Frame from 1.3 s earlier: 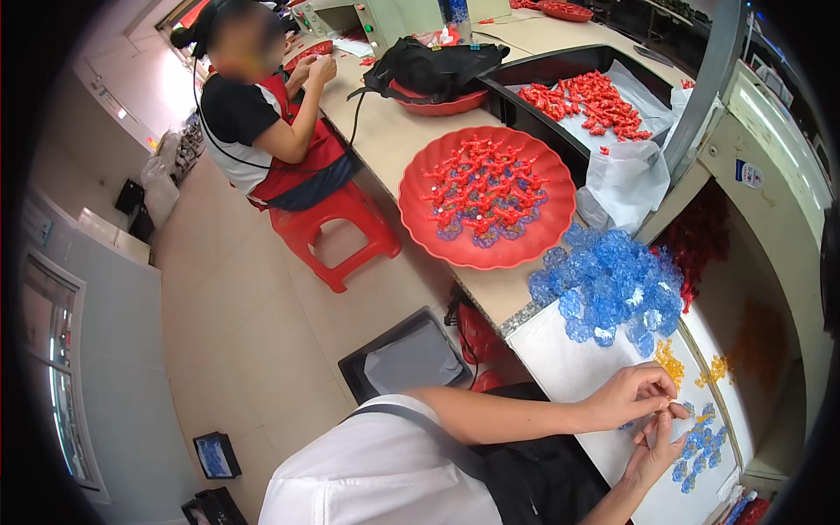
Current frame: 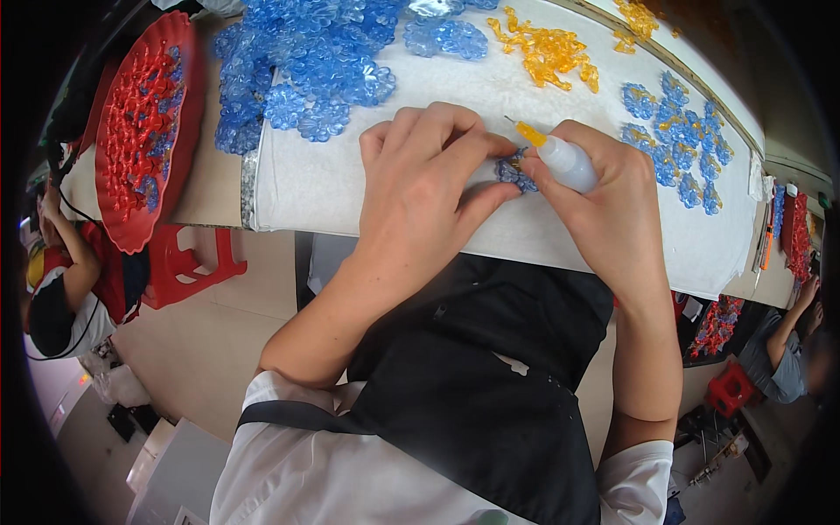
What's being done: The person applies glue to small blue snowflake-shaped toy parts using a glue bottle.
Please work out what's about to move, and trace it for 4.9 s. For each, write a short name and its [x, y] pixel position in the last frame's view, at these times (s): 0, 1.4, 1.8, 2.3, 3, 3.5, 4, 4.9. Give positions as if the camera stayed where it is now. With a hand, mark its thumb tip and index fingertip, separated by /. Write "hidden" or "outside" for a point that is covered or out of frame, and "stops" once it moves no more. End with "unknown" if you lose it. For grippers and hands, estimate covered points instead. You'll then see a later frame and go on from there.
white glue bottle with yellow nozzle: [562, 159] [558, 145] [546, 147] [676, 235] [626, 214] [630, 212] [624, 211] [602, 209]
blue snowflake piece: [516, 172] [514, 168] [511, 169] [619, 186] [632, 181] [641, 177] stops
blue snowflake piece: [462, 39] [462, 39] [462, 39] [462, 39] [488, 160] [504, 164] [518, 169] [524, 170]
small yellow plastic piece: [517, 164] [514, 159] [514, 161] [621, 183] [634, 179] [644, 175] stops
left hand: [499, 191]/[500, 152] [498, 188]/[496, 152] [502, 188]/[505, 149] [592, 199]/[610, 163] [478, 154]/[489, 138] [488, 206]/[517, 166] [499, 197]/[513, 147] [498, 194]/[512, 148]
right hand: [526, 162]/[545, 156] [529, 157]/[542, 150] [524, 164]/[539, 146] [635, 212]/[648, 193] [607, 229]/[623, 179] [613, 232]/[632, 188] [602, 223]/[632, 193] [565, 219]/[608, 197]

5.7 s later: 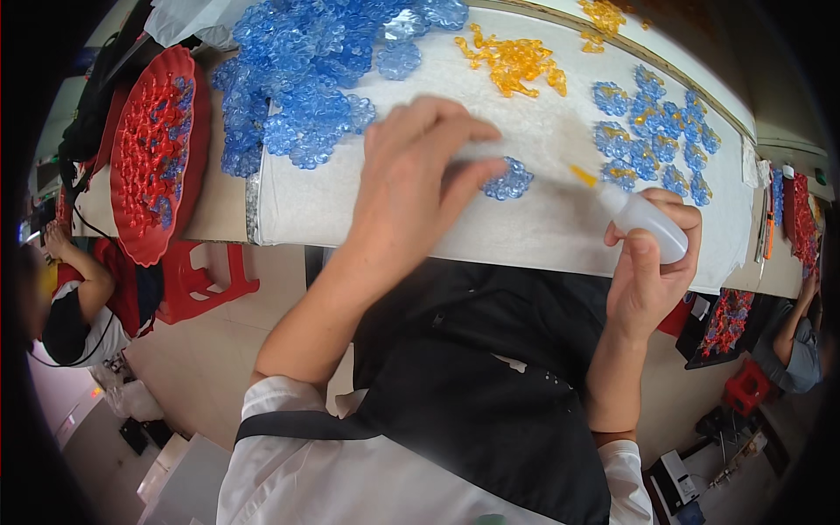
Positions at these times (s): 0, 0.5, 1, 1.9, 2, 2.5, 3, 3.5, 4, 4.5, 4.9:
white glue bottle with yellow nozzle: [643, 223] [620, 184] [627, 156] [558, 163] [558, 163] [553, 159] [540, 158] [536, 154] [557, 151] [559, 147] [583, 154]
small yellow plastic piece: hidden [516, 76] [529, 75] [506, 170] [504, 170] [504, 169] [502, 166] [499, 165] [506, 179] [516, 186] [518, 178]
left hand: [487, 177]/[490, 142] [507, 74]/[506, 59] [513, 83]/[526, 54] [483, 200]/[482, 163] [484, 201]/[483, 163] [485, 200]/[482, 164] [484, 195]/[476, 159] [484, 192]/[480, 160] [483, 196]/[489, 165] [486, 199]/[489, 169] [486, 201]/[492, 159]
right hand: [617, 231]/[650, 210] [602, 189]/[618, 158] [573, 141]/[579, 124] [518, 170]/[524, 163] [518, 167]/[523, 160] [518, 167]/[528, 164] [509, 163]/[526, 156] [504, 159]/[526, 153] [518, 167]/[517, 159] [514, 173]/[524, 171] [531, 168]/[540, 157]

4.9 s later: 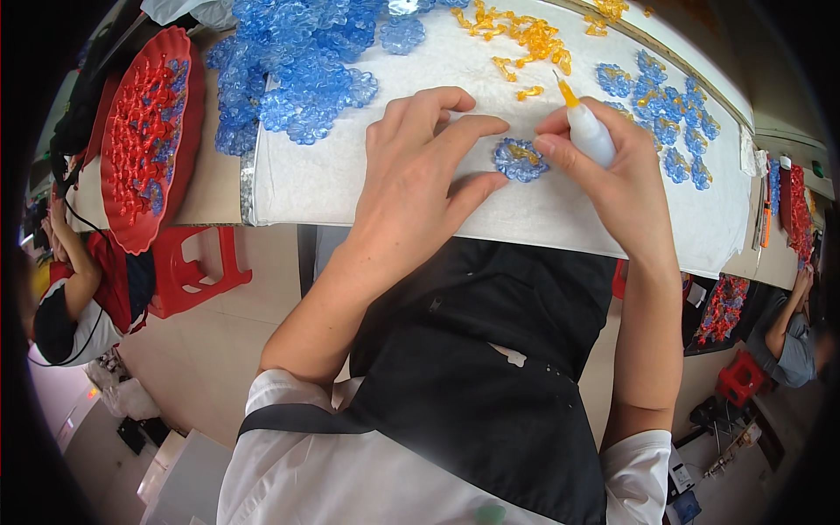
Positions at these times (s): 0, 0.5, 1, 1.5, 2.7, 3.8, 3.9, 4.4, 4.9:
white glue bottle with yellow nozzle: [589, 133] [557, 142] [700, 233] [715, 254] [701, 264] [731, 125] [728, 128] [745, 146] [714, 146]
blue snowflake piece: [521, 159] [516, 159] [584, 159] [625, 149] [691, 151] stops
small yellow plastic piece: [524, 155] [518, 152] [582, 155] hidden [652, 132] [652, 132] [652, 132] [652, 132] hidden
cluster of blue snowflakes with yellow pieces: [663, 112] [663, 112] [663, 112] [677, 125] [716, 149] [692, 138] [689, 137] [699, 141] [696, 145]
left hand: [490, 179]/[498, 135] [500, 176]/[502, 140] [555, 179]/[576, 127] [623, 167]/[654, 91] [574, 98]/[597, 62] unknown
right hand: [538, 145]/[546, 135] [526, 145]/[548, 140] [667, 208]/[672, 201] [700, 226]/[700, 223] [686, 241]/[687, 237] [712, 122]/[718, 114] [710, 126]/[715, 118] [722, 135]/[728, 129] [703, 143]/[711, 130]

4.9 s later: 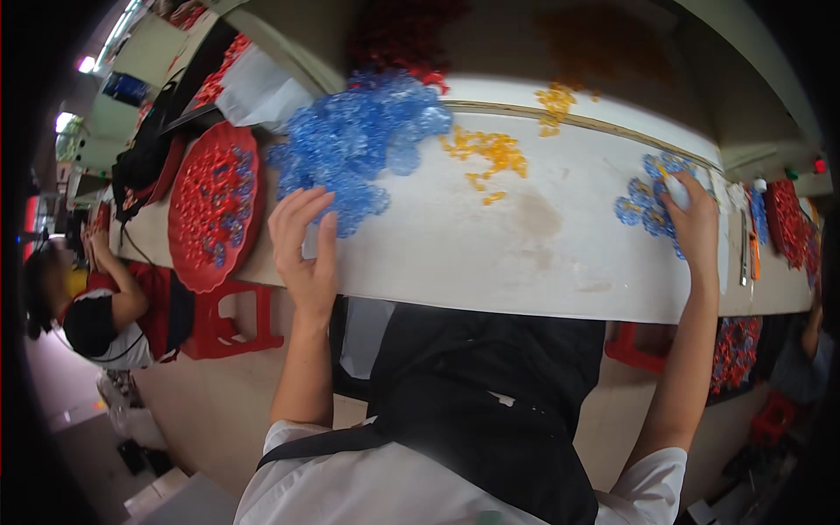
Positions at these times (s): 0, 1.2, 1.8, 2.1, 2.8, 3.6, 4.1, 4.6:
white glue bottle with yellow nozzle: [677, 192] [648, 241] [584, 254] [611, 258] [591, 259] [560, 268] [549, 268] [548, 271]
left hand: [328, 216]/[328, 197] [261, 228]/[250, 206] [259, 247]/[249, 228] [441, 230]/[455, 223] [466, 256]/[485, 229] [478, 268]/[475, 236] stops
right hand: [666, 192]/[672, 178] [637, 229]/[648, 223] [574, 247]/[586, 232] [592, 272]/[607, 237] [579, 270]/[597, 244] [537, 280]/[569, 251] [520, 284]/[550, 254] [518, 283]/[548, 257]

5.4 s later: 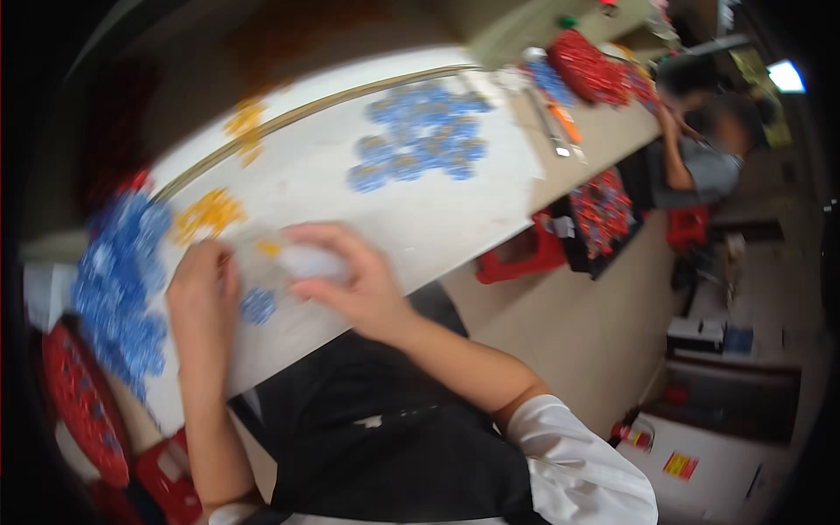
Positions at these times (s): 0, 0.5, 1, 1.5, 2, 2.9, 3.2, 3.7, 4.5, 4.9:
white glue bottle with yellow nozzle: [312, 261] [300, 252] [290, 251] [284, 259] [278, 263] [266, 267] [290, 230] [426, 245] [411, 260] [382, 264]
blue snowflake piece: [257, 306] [257, 306] [261, 303] [265, 303] [264, 303] [262, 303] [265, 292] [306, 191] [310, 185] [310, 185]
small yellow plastic piece: hidden [250, 284] [260, 294] [264, 297] [263, 296] [259, 295] [264, 289] [305, 187] [310, 181] [310, 181]
left hand: [219, 270]/[218, 262] [247, 300]/[242, 288] [275, 323]/[246, 295] [277, 322]/[249, 297] [276, 319]/[250, 299] [273, 313]/[248, 296] [275, 309]/[251, 291] [305, 238]/[280, 193] [168, 268]/[157, 244] [265, 331]/[268, 303]
right hand: [291, 294]/[289, 246] [260, 287]/[261, 274] [268, 289]/[274, 280] [270, 288]/[276, 280] [269, 287]/[275, 271] [266, 288]/[268, 270] [274, 272]/[282, 244] [385, 259]/[393, 244] [374, 275]/[380, 262] [370, 284]/[368, 242]

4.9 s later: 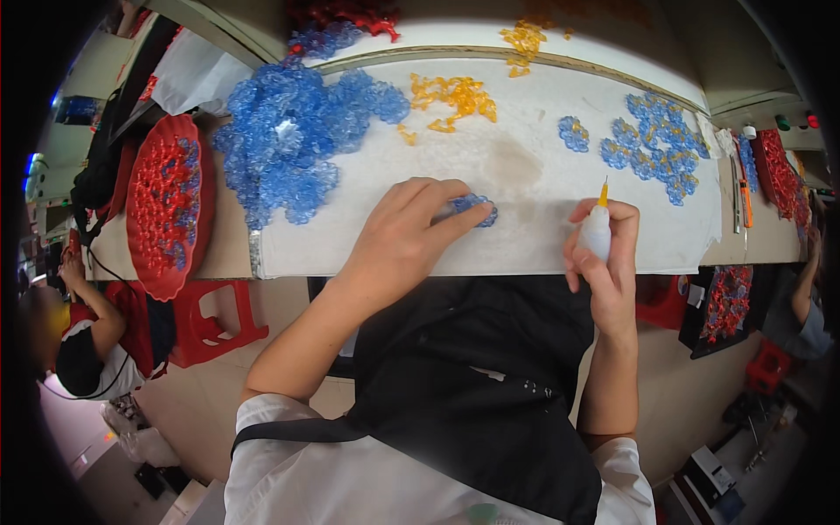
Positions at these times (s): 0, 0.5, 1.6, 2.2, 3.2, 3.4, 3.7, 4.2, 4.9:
white glue bottle with yellow nozzle: [596, 234] [603, 223] [543, 230] [586, 216] [508, 213] [542, 228] [569, 197] [534, 186] [525, 190]
small yellow plastic piece: hidden hidden hidden hidden hidden hidden [517, 210] [497, 204] [493, 201]
left hand: [451, 231]/[478, 208] [465, 224]/[487, 190] unknown
right hand: [578, 244]/[592, 209] [586, 239]/[600, 204] [513, 247]/[545, 218] [562, 230]/[593, 206] [479, 232]/[483, 214] [501, 242]/[505, 231] [524, 212]/[526, 209] [505, 202]/[513, 199] [504, 201]/[515, 192]

